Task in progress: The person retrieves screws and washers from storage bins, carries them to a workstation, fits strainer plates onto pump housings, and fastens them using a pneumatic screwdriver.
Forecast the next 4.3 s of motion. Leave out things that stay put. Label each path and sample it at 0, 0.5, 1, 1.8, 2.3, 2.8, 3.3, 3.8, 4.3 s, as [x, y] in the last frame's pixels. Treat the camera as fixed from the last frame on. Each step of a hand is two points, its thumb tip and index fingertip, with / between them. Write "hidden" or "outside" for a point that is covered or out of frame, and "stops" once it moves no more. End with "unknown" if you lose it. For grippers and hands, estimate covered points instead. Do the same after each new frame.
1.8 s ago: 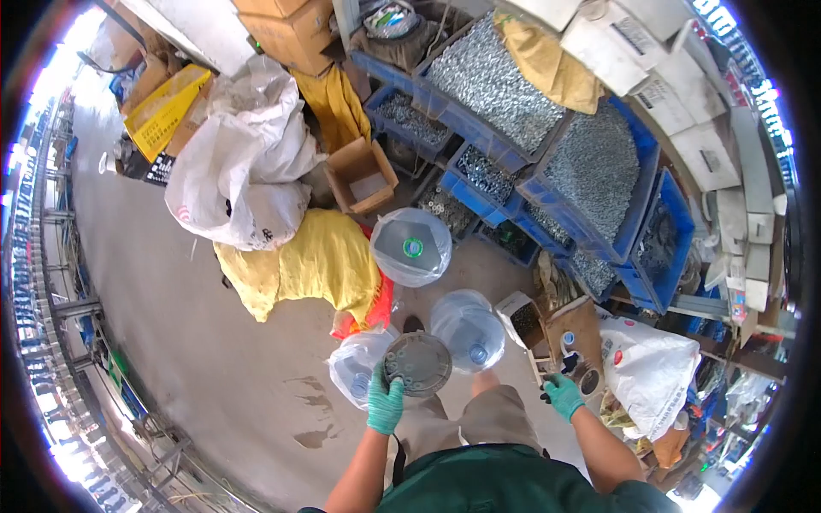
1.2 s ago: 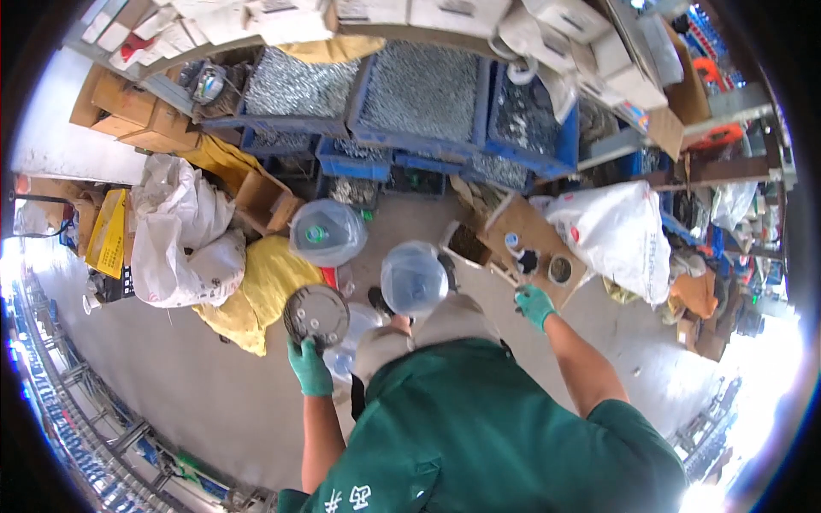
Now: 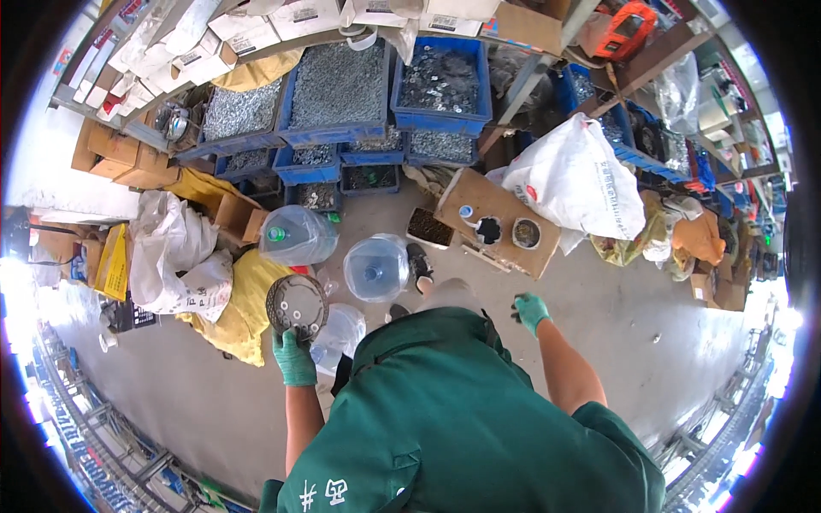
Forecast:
round dark metal dish for washers: [296, 307] [339, 295] [441, 116] [431, 99] [426, 92] [465, 101] [454, 97] [411, 153] [326, 438]
left hand: [293, 328]/[284, 312] [328, 315]/[319, 294] [382, 191]/[361, 181] [383, 390]/[379, 389] [371, 361]/[365, 354] [375, 379]/[368, 374] [369, 390]/[362, 385] [391, 418]/[385, 414] [357, 468]/[347, 457]
right hand: [517, 299]/[513, 297] [477, 228]/[478, 218] [456, 113]/[449, 102] [434, 87]/[439, 76] [435, 96]/[424, 84] [462, 94]/[455, 83] [459, 91]/[455, 79] [434, 153]/[419, 127] [331, 441]/[310, 421]

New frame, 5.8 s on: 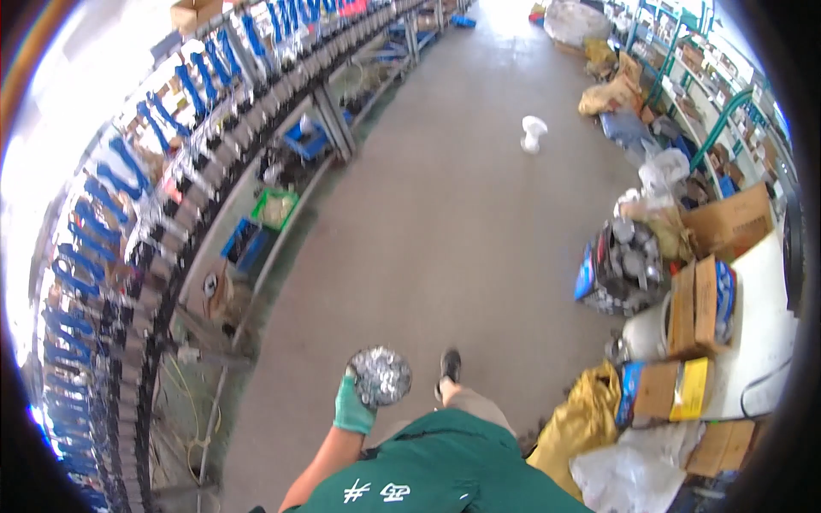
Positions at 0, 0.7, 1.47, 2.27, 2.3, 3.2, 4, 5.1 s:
round dark metal dish for washers: [380, 376] [402, 139] [427, 59] [467, 15] [467, 14] outside outside outside
left hand: [351, 365]/[370, 354] [384, 130]/[397, 133] [416, 54]/[424, 57] [459, 12]/[464, 15] [460, 11]/[465, 13] outside outside outside
right hand: [556, 485]/[553, 488] [563, 262]/[561, 266] [518, 62]/[518, 63] [535, 49]/[535, 51] [534, 41]/[534, 43] [540, 34]/[540, 34] [540, 25]/[541, 25] [536, 12]/[537, 14]

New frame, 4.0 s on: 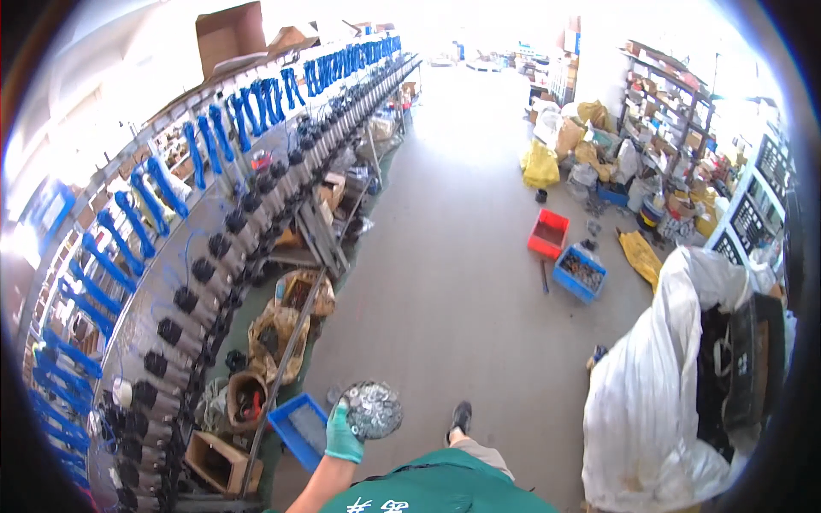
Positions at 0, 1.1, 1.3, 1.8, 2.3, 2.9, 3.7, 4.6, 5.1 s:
round dark metal dish for washers: [369, 410] [422, 152] [424, 136] [431, 110] [429, 91] [434, 80] [439, 70] [435, 62] [423, 59]
left hand: [344, 398]/[361, 389] [411, 147]/[419, 148] [414, 130]/[423, 133] [422, 106]/[428, 109] [422, 88]/[428, 90] [428, 77]/[431, 80] [434, 68]/[437, 69] [430, 61]/[431, 63] [419, 58]/[419, 59]
right hand: outside [541, 265]/[545, 270] [517, 166]/[518, 169] [510, 160]/[513, 164] [494, 123]/[495, 126] [490, 115]/[491, 117] [477, 79]/[478, 81] [465, 63]/[464, 64] [457, 71]/[458, 72]

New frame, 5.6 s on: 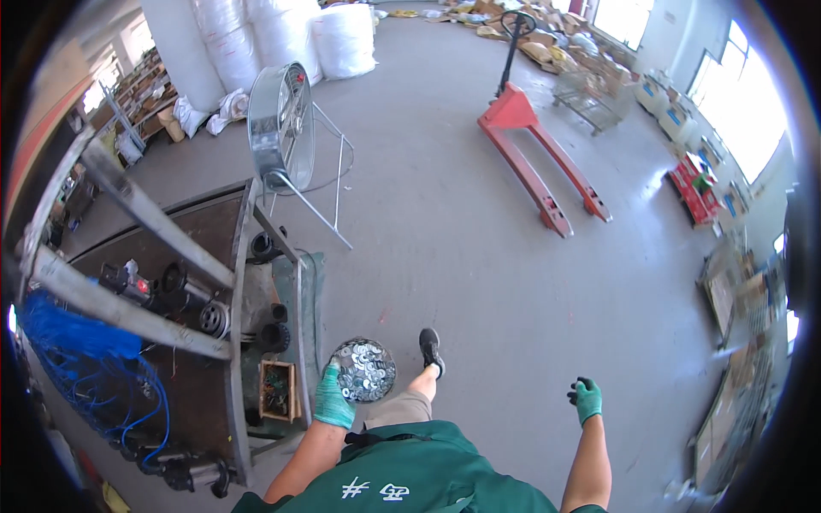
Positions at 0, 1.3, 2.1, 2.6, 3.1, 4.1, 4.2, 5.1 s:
round dark metal dish for washers: [362, 369] [373, 94] [318, 73] [266, 78] [218, 98] [129, 153] [126, 157] [86, 196]
left hand: [337, 359]/[351, 355] [360, 92]/[362, 94] [309, 73]/[310, 76] [258, 79]/[258, 83] [211, 100]/[212, 104] [124, 156]/[125, 159] [121, 160]/[123, 163] [81, 199]/[83, 201]
right hand: [580, 383]/[578, 378] [481, 113]/[481, 117] [366, 48]/[365, 50] [349, 70]/[353, 72] [241, 85]/[242, 87] [163, 130]/[163, 133] [150, 134]/[150, 137] [125, 164]/[126, 164]

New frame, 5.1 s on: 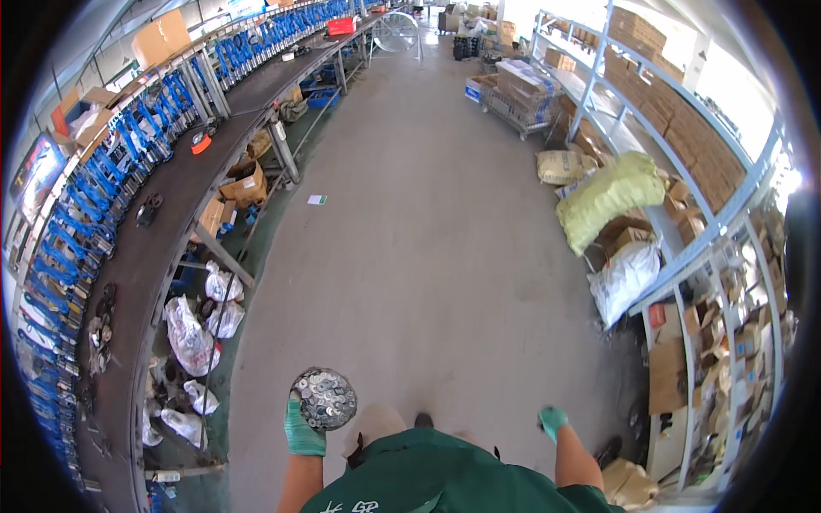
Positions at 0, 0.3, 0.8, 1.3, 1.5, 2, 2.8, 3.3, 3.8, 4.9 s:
round dark metal dish for washers: [323, 399] [337, 291] [357, 157] [374, 111] [387, 87] [398, 62] [425, 44] [435, 36] [446, 31] [478, 24]
left hand: [293, 392]/[308, 382] [312, 281]/[325, 278] [343, 148]/[351, 153] [362, 104]/[368, 109] [377, 81]/[382, 86] [391, 56]/[395, 61] [420, 40]/[423, 44] [431, 34]/[435, 36] [444, 27]/[446, 31] [478, 21]/[479, 24]
right hand: [540, 417]/[538, 417] [517, 275]/[513, 275] [511, 297]/[509, 302] [469, 117]/[470, 121] [481, 140]/[482, 144] [477, 111]/[477, 114] [477, 90]/[477, 94] [479, 51]/[480, 53] [489, 62]/[488, 64] [485, 47]/[485, 49]

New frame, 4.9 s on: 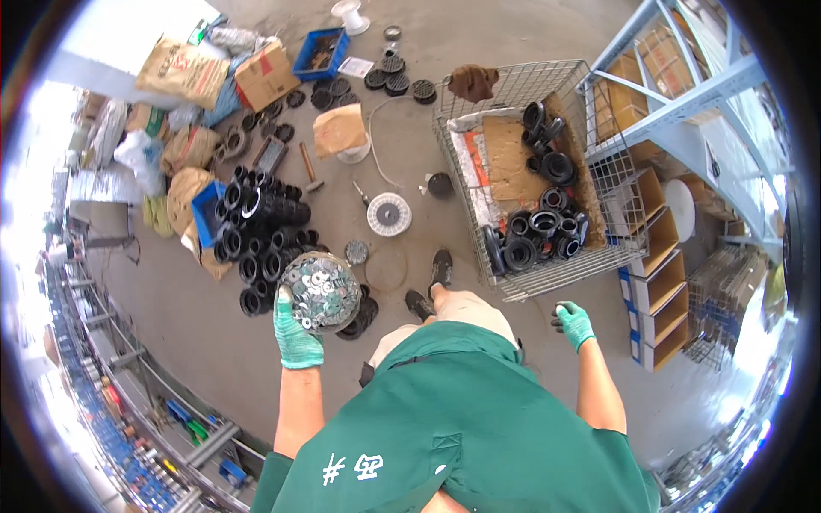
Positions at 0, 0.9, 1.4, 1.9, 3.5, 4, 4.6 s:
round dark metal dish for washers: [319, 292] [388, 16] outside outside [305, 244] [355, 225] [352, 232]
left hand: [285, 288]/[301, 273] [341, 33]/[362, 39] outside [462, 8]/[462, 27] [464, 148]/[473, 151] [496, 155]/[503, 154] [500, 179]/[499, 182]
right hand: [558, 307]/[556, 304] [530, 276]/[530, 276] [484, 109]/[491, 114] [426, 39]/[438, 58] [292, 230]/[298, 235] [349, 215]/[351, 219] [369, 168]/[370, 168]

